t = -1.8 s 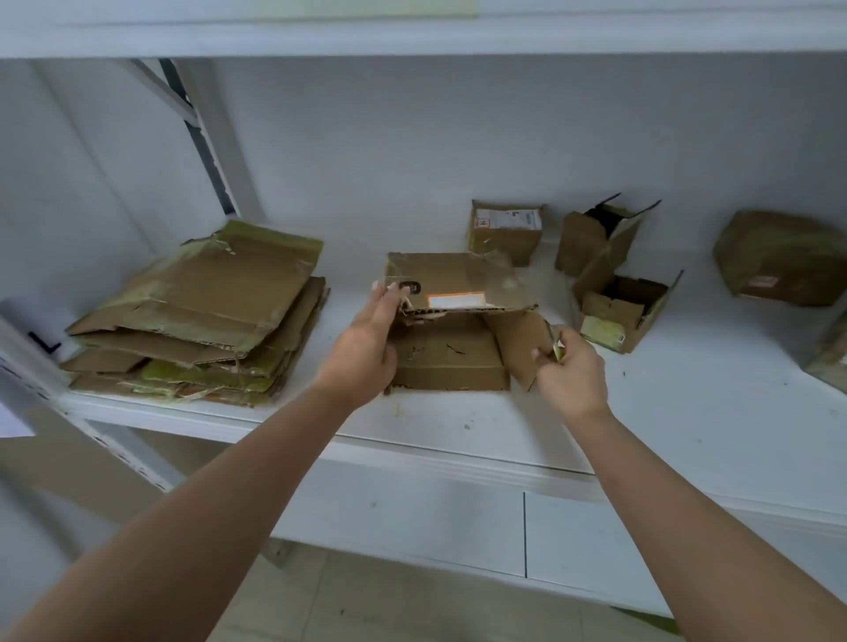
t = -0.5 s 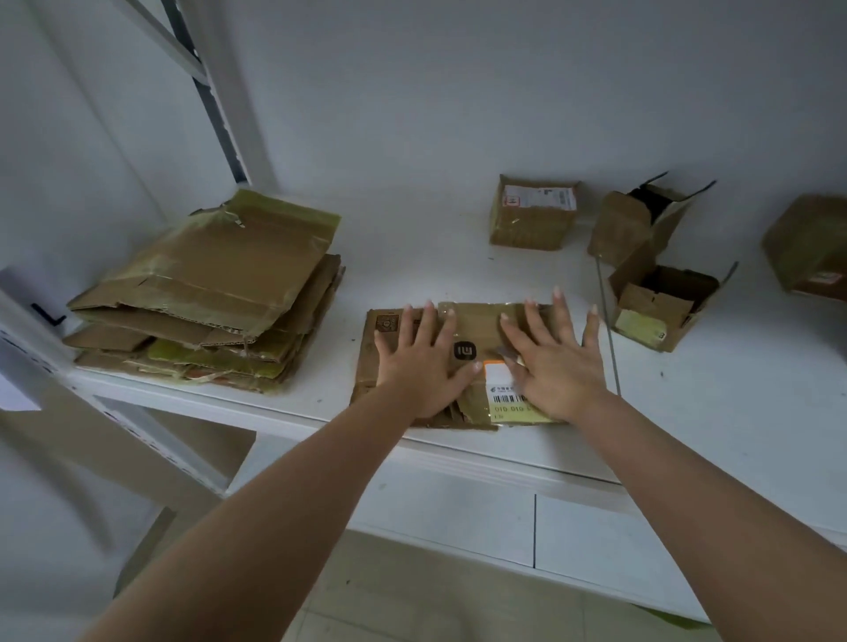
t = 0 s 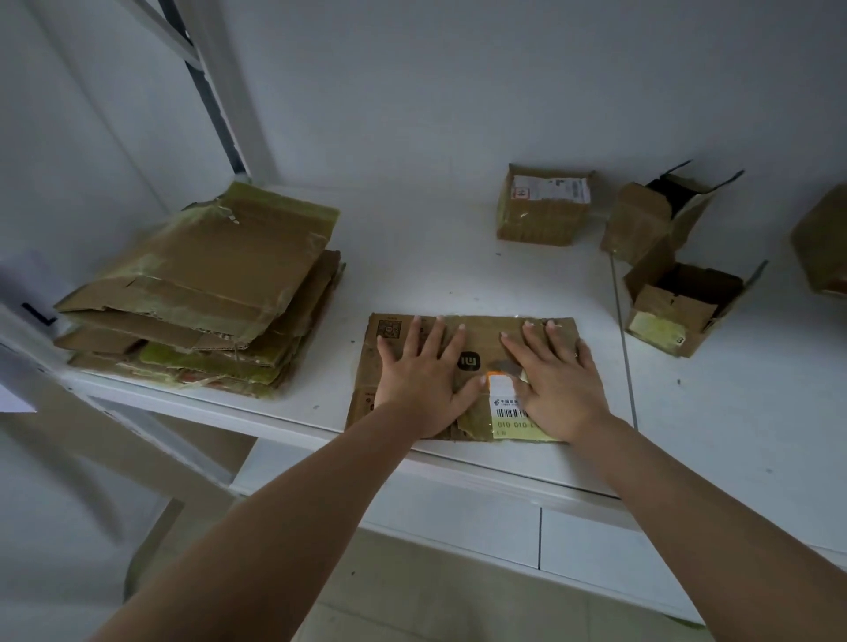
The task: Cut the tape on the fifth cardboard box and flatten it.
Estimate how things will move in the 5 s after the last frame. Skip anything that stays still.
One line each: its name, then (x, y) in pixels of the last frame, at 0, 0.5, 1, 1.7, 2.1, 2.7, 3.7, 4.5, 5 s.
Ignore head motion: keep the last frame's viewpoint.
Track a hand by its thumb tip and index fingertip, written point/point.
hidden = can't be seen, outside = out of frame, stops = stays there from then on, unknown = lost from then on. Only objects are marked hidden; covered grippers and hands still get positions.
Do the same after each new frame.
cardboard box with black Mi logo: (472, 377) (471, 381) (471, 369) (472, 365) (465, 367) (434, 242) (256, 271) (267, 304) (263, 288)
yellow utility knife: (510, 369) (484, 380) (497, 376) (536, 372) (547, 382) (513, 282) (240, 289) (258, 321) (262, 302)
left hand: (483, 373)/(461, 322) (469, 389)/(446, 333) (469, 386)/(448, 334) (467, 411)/(395, 342) (462, 416)/(378, 354) (393, 295)/(306, 196) (154, 290)/(115, 230) (218, 319)/(210, 274) (218, 310)/(212, 292)
right hand: (508, 371)/(505, 328) (485, 384)/(473, 336) (500, 384)/(489, 346) (546, 389)/(546, 347) (553, 405)/(571, 365) (514, 303)/(536, 248) (250, 292)/(245, 237) (260, 325)/(250, 287) (258, 303)/(255, 288)

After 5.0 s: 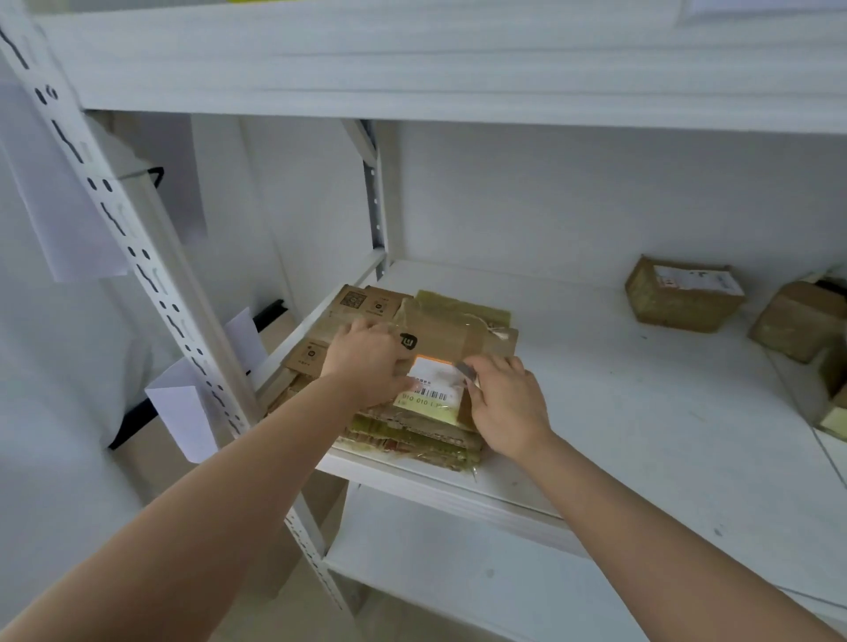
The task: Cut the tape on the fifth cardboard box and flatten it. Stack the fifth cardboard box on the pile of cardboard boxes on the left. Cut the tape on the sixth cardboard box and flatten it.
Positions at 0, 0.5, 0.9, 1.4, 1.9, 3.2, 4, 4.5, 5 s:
cardboard box with black Mi logo: (413, 355) (397, 326) stops
yellow utility knife: (468, 373) (586, 360) (764, 391) outside outside (828, 433) (787, 477) (759, 450) (763, 462)
small cardboard box with yellow label: (835, 404) (835, 404) (835, 404) (835, 404) outside (672, 430) (674, 437) (689, 436) (691, 429)
left hand: (419, 378)/(403, 360) (500, 340)/(493, 335) (646, 367)/(641, 352) outside outside (673, 404)/(657, 400) (720, 435)/(713, 402) (744, 454)/(730, 406) (746, 443)/(738, 406)
right hand: (469, 375)/(458, 360) (586, 362)/(594, 360) (757, 395)/(765, 401) outside outside (813, 432)/(798, 447) (791, 479)/(778, 488) (771, 455)/(747, 469) (762, 466)/(756, 486)

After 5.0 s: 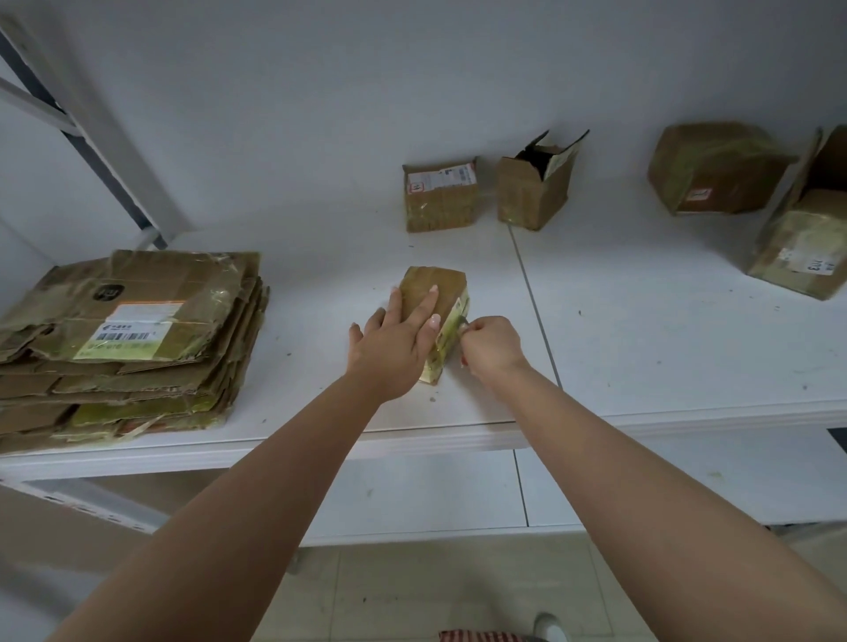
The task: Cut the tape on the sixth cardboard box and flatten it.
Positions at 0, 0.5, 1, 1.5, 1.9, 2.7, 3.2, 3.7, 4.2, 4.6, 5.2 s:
yellow utility knife: (464, 328) (449, 362) (514, 317) (482, 291) (473, 289) (479, 322) (480, 321) (511, 352) (494, 356) (519, 359) (541, 312)
small cardboard box with yellow label: (431, 318) (434, 316) (413, 318) (415, 316) (415, 315) (417, 318) (442, 336) (452, 332) (449, 333) (451, 331) (489, 360)
left hand: (431, 318)/(434, 287) (436, 317)/(430, 284) (395, 303)/(413, 277) (396, 302)/(408, 275) (395, 298)/(406, 273) (397, 302)/(397, 289) (433, 338)/(439, 303) (461, 329)/(471, 302) (453, 332)/(464, 311) (473, 321)/(473, 311) (490, 345)/(490, 332)
right hand: (467, 332)/(460, 350) (453, 363)/(452, 380) (507, 313)/(506, 327) (475, 283)/(477, 301) (479, 284)/(475, 294) (483, 317)/(483, 324) (490, 315)/(486, 323) (516, 352)/(516, 358) (514, 364)/(501, 363) (537, 366)/(535, 375) (520, 316)/(529, 303)

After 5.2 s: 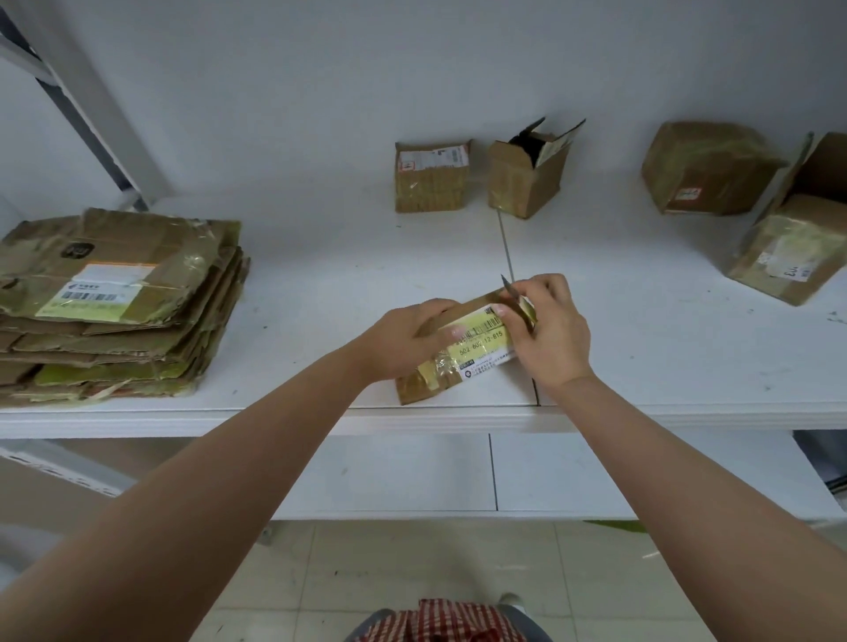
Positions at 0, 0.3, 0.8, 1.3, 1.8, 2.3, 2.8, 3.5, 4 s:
yellow utility knife: (519, 299) (505, 328) (473, 350) (486, 385) (507, 332) (560, 333) (516, 347) (606, 355) (583, 334)
small cardboard box with yellow label: (463, 344) (455, 348) (457, 332) (470, 350) (466, 344) (471, 355) (468, 358) (511, 364) (517, 371)
left hand: (465, 329)/(466, 317) (463, 324)/(477, 314) (447, 311)/(458, 292) (455, 312)/(469, 292) (448, 343)/(454, 295) (465, 321)/(468, 312) (471, 354)/(447, 325) (424, 401)/(466, 346) (498, 362)/(499, 392)
right hand: (497, 303)/(508, 290) (465, 371)/(480, 321) (463, 379)/(476, 340) (444, 401)/(483, 374) (493, 350)/(511, 308) (512, 322)/(539, 332) (488, 350)/(527, 318) (594, 363)/(584, 344) (569, 327)/(574, 356)

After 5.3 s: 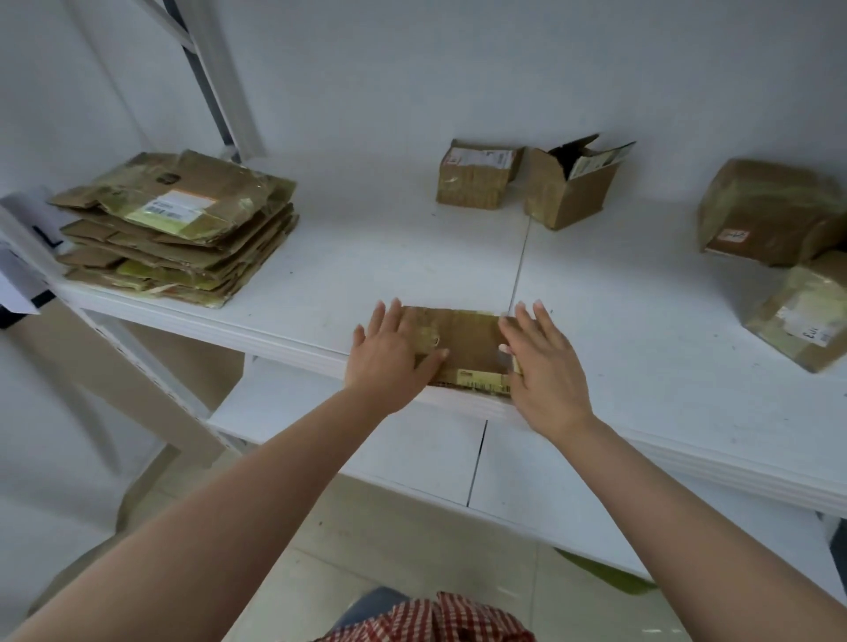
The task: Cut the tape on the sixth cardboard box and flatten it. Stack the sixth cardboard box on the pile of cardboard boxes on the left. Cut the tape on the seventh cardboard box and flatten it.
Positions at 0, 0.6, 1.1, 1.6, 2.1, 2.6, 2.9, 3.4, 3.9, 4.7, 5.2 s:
yellow utility knife: (507, 360) (508, 356) (358, 255) (188, 158) (198, 224) (206, 250) (197, 243) (235, 199) (372, 231) (583, 222) (606, 234)
small cardboard box with yellow label: (458, 349) (468, 342) (328, 244) (170, 152) (196, 212) (208, 244) (203, 236) (189, 202) (175, 196) stops
left hand: (442, 346)/(408, 303) (440, 355)/(414, 312) (274, 257)/(248, 208) (101, 148)/(83, 99) (143, 200)/(148, 173) (166, 232)/(172, 210) (168, 230)/(170, 211) (159, 192)/(163, 190) (300, 212)/(312, 204) (523, 220)/(535, 195) (532, 194)/(552, 165)
right hand: (513, 356)/(502, 313) (519, 370)/(521, 317) (357, 269)/(362, 221) (186, 168)/(187, 124) (201, 224)/(192, 196) (212, 250)/(205, 228) (205, 245)/(201, 222) (237, 206)/(235, 193) (371, 237)/(377, 226) (583, 229)/(586, 223) (606, 240)/(607, 232)

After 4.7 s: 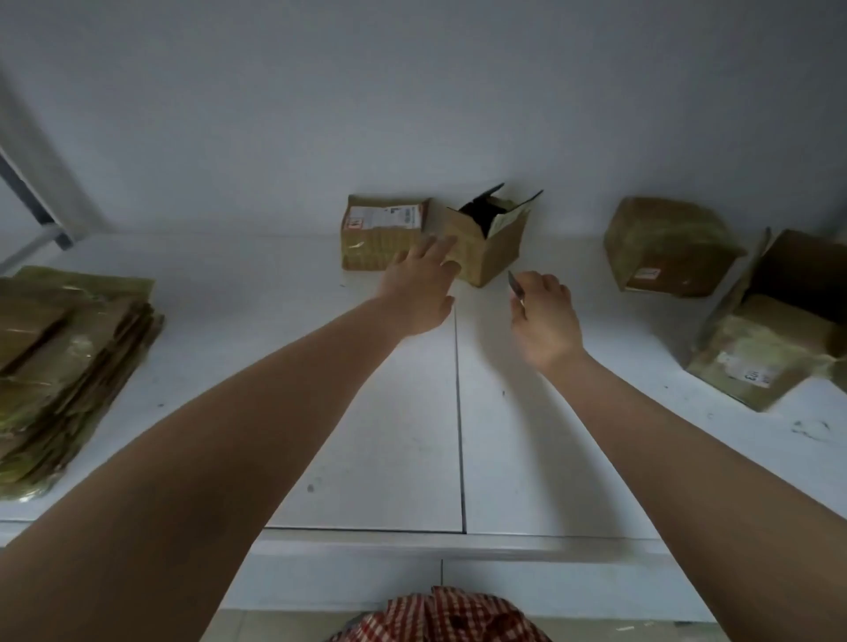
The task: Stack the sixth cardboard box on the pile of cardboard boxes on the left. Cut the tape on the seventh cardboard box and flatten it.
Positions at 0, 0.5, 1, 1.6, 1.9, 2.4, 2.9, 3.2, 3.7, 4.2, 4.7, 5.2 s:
yellow utility knife: (516, 287) (541, 296) (503, 300) (422, 397) (432, 412) (487, 443) (446, 407) (435, 402) (434, 378) (412, 416) (423, 469) (469, 398)
open cardboard box with black-and-white label: (486, 238) (490, 240) (431, 307) (367, 404) (386, 419) (359, 368) (349, 380) (350, 381) (363, 378) (361, 375) (364, 376) (355, 379)
left hand: (452, 293)/(457, 261) (454, 260)/(468, 225) (367, 312)/(366, 281) (235, 433)/(195, 384) (269, 450)/(272, 436) (276, 358)/(251, 331) (364, 382)/(364, 355) (362, 379)/(366, 357) (381, 383)/(388, 356) (380, 382)/(386, 354) (397, 405)/(392, 362) (351, 415)/(375, 376)
right hand: (519, 297)/(519, 287) (543, 304)/(540, 293) (502, 314)/(504, 289) (420, 402)/(419, 396) (433, 429)/(428, 406) (480, 449)/(503, 424) (450, 411)/(443, 414) (438, 402)/(429, 417) (438, 381)/(429, 401) (414, 422)/(411, 430) (413, 461)/(408, 472) (477, 407)/(464, 412)

